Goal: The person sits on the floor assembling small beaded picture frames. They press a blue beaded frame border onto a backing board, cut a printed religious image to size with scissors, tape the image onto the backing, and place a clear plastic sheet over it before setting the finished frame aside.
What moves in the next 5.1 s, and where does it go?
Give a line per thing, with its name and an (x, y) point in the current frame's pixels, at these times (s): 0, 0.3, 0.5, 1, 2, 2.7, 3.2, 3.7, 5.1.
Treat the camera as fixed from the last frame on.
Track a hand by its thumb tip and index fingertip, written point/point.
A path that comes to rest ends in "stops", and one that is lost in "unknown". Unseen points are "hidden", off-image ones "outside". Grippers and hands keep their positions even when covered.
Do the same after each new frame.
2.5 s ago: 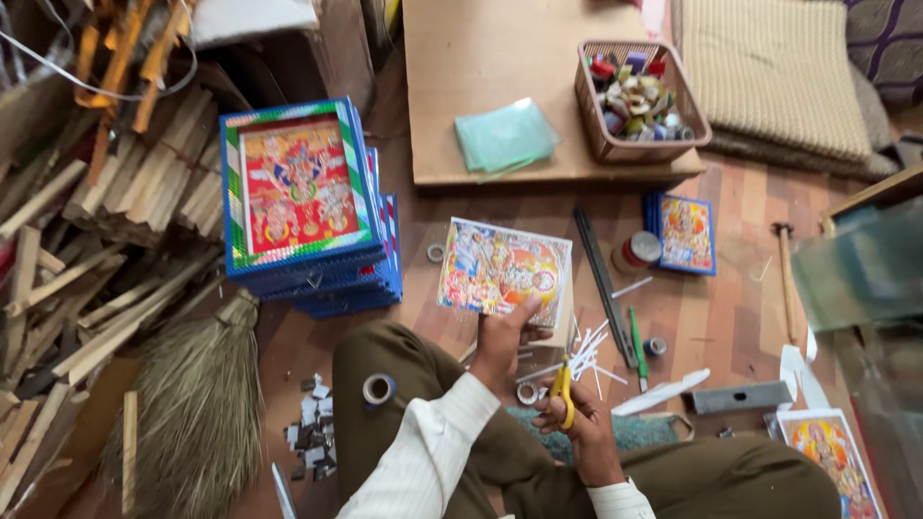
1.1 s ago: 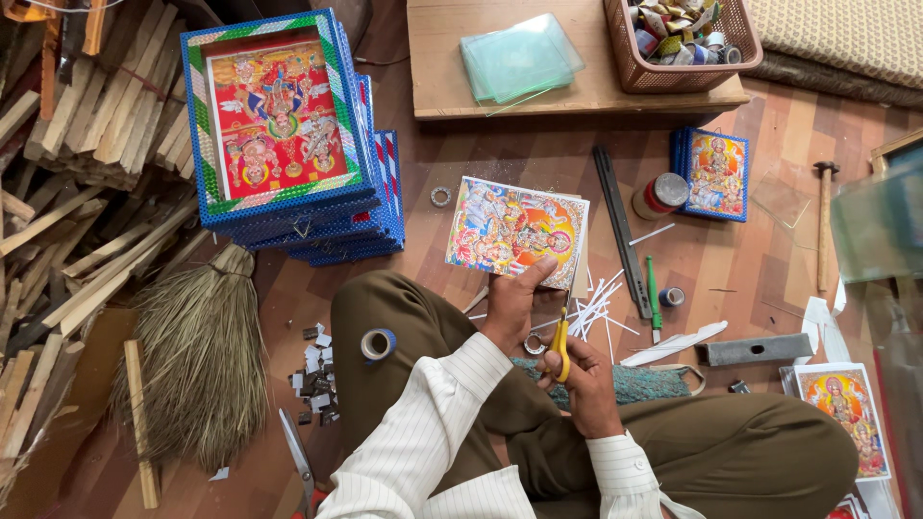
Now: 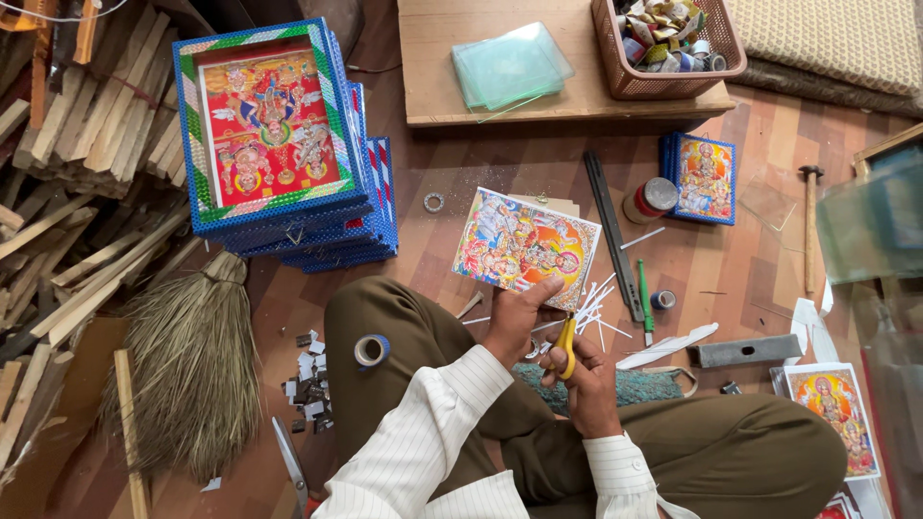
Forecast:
printed religious picture: (526, 249) (527, 251) (526, 252) (535, 254) (534, 258) (544, 266) (542, 265) (538, 262) (521, 215)
yellow-handled scissors: (568, 334) (568, 335) (568, 335) (577, 332) (575, 335) (583, 340) (582, 336) (599, 326) (550, 332)
left hand: (555, 281)/(558, 277) (555, 283)/(557, 276) (555, 283)/(558, 277) (559, 290)/(562, 288) (562, 291)/(562, 300) (567, 303)/(569, 317) (567, 304)/(567, 313) (562, 307)/(563, 308) (524, 250)/(520, 235)
right hand: (559, 351)/(549, 339) (558, 350)/(550, 337) (557, 351)/(550, 338) (566, 346)/(557, 335) (563, 347)/(556, 339) (571, 340)/(562, 335) (572, 340)/(564, 331) (589, 337)/(580, 330) (547, 356)/(531, 342)

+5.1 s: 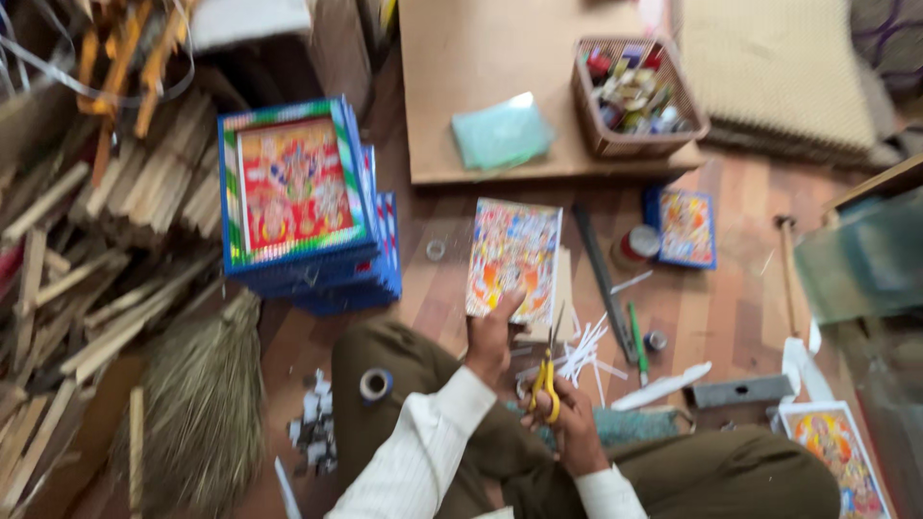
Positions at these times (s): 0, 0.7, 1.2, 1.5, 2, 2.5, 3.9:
printed religious picture: (515, 261) (519, 266) (520, 267) (518, 268) (519, 267) (531, 276) (551, 298)
yellow-handled scissors: (547, 372) (548, 375) (547, 372) (548, 371) (549, 373) (555, 372) (577, 374)
left hand: (519, 293)/(515, 280) (523, 298)/(521, 287) (525, 299)/(525, 289) (523, 298)/(524, 290) (523, 299)/(523, 289) (532, 304)/(532, 289) (552, 329)/(558, 326)
right hand: (545, 394)/(529, 383) (544, 397)/(532, 381) (542, 399)/(531, 383) (540, 397)/(530, 385) (538, 399)/(532, 384) (548, 391)/(539, 382) (569, 380)/(559, 374)

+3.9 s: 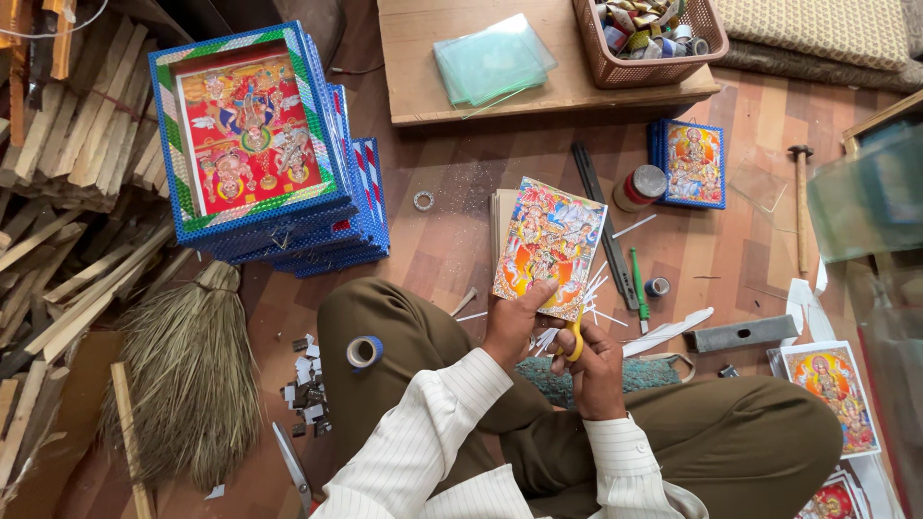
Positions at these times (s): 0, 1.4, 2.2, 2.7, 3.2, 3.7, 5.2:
printed religious picture: (549, 248) (565, 262) (577, 275) (556, 252) (547, 251) (578, 286) (641, 255)
yellow-handled scissors: (577, 326) (595, 314) (607, 313) (608, 299) (606, 304) (614, 311) (614, 311)
left hand: (550, 282)/(557, 277) (562, 296)/(564, 281) (566, 306)/(569, 292) (551, 287)/(548, 276) (547, 290)/(548, 276) (543, 294)/(541, 289) (606, 251)/(606, 245)
right hand: (568, 333)/(558, 326) (585, 324)/(574, 318) (596, 318)/(585, 312) (594, 307)/(620, 306) (604, 309)/(614, 301) (623, 282)/(654, 224) (675, 255)/(680, 236)

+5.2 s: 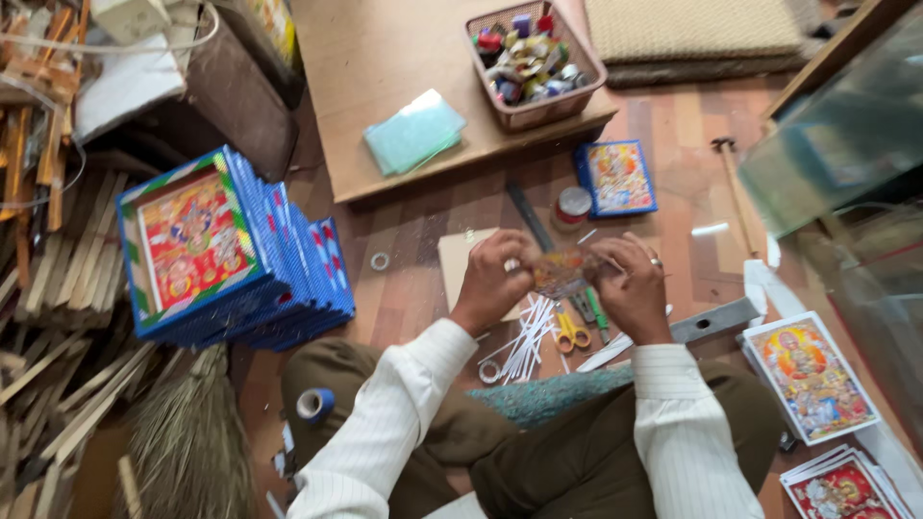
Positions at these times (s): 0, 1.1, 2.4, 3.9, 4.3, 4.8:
printed religious picture: (562, 270) (485, 281) (480, 278) stops
clear plastic sheet: hidden hidden hidden (412, 139) (486, 248) (490, 283)
left hand: (528, 273)/(526, 268) (474, 329)/(464, 285) (468, 324)/(460, 290) (388, 166)/(381, 167) (434, 235)/(419, 212) (473, 317)/(431, 278)
right hand: (596, 264)/(594, 246) (509, 312)/(527, 270) (511, 326)/(505, 286) (505, 278)/(519, 256) (535, 256)/(545, 238) (531, 289)/(527, 284)

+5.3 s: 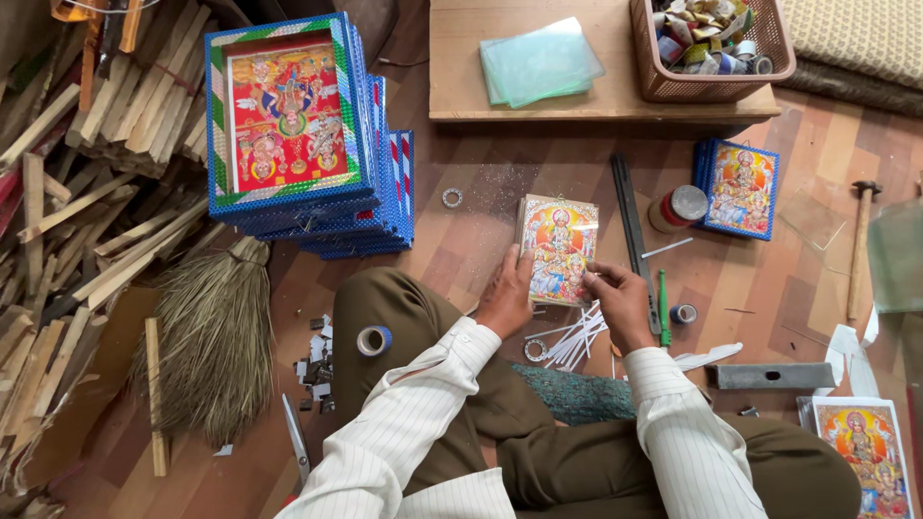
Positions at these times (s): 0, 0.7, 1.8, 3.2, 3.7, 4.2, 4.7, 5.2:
roll of blue patterned tape: (374, 342) (374, 342) (374, 342) (374, 342) (374, 342) (374, 342) (369, 340) (493, 368)
left hand: (523, 292)/(527, 250) (526, 290)/(529, 253) (523, 289)/(529, 255) (527, 285)/(529, 248) (527, 282)/(532, 243) (481, 395)/(469, 366) (383, 350)/(375, 337) (477, 379)/(489, 370)
right hand: (587, 274)/(587, 264) (574, 309)/(580, 270) (580, 308)/(581, 268) (586, 296)/(583, 263) (584, 296)/(584, 256) (569, 328)/(581, 294) (527, 373)/(532, 334) (518, 389)/(519, 335)

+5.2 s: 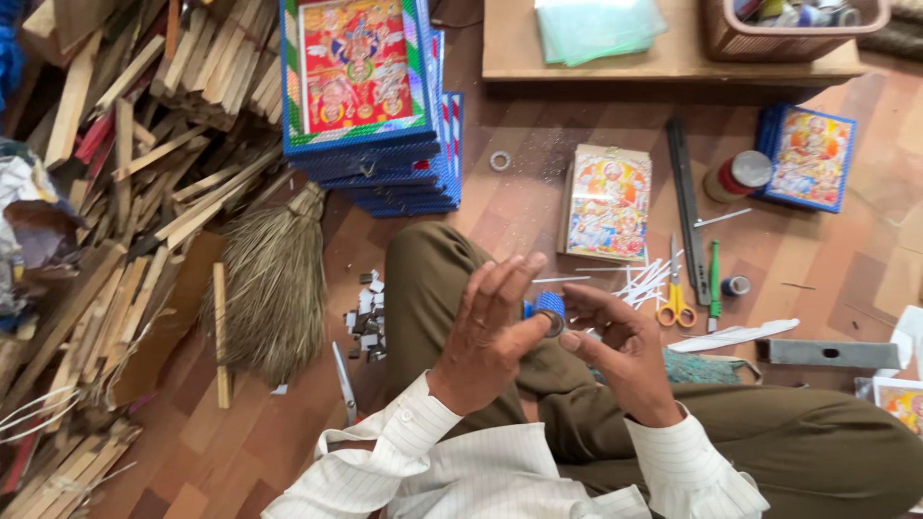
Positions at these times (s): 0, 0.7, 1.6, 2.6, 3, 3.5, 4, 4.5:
roll of blue patterned tape: (545, 314) (599, 295) (588, 277) stops
left hand: (528, 326)/(541, 317) (591, 320)/(594, 274) (596, 294)/(581, 286) (567, 264)/(549, 262) (565, 260)/(556, 260) stops
right hand: (566, 341)/(568, 290) (620, 330)/(630, 284) (607, 278)/(604, 278) (637, 266)/(636, 269) stops

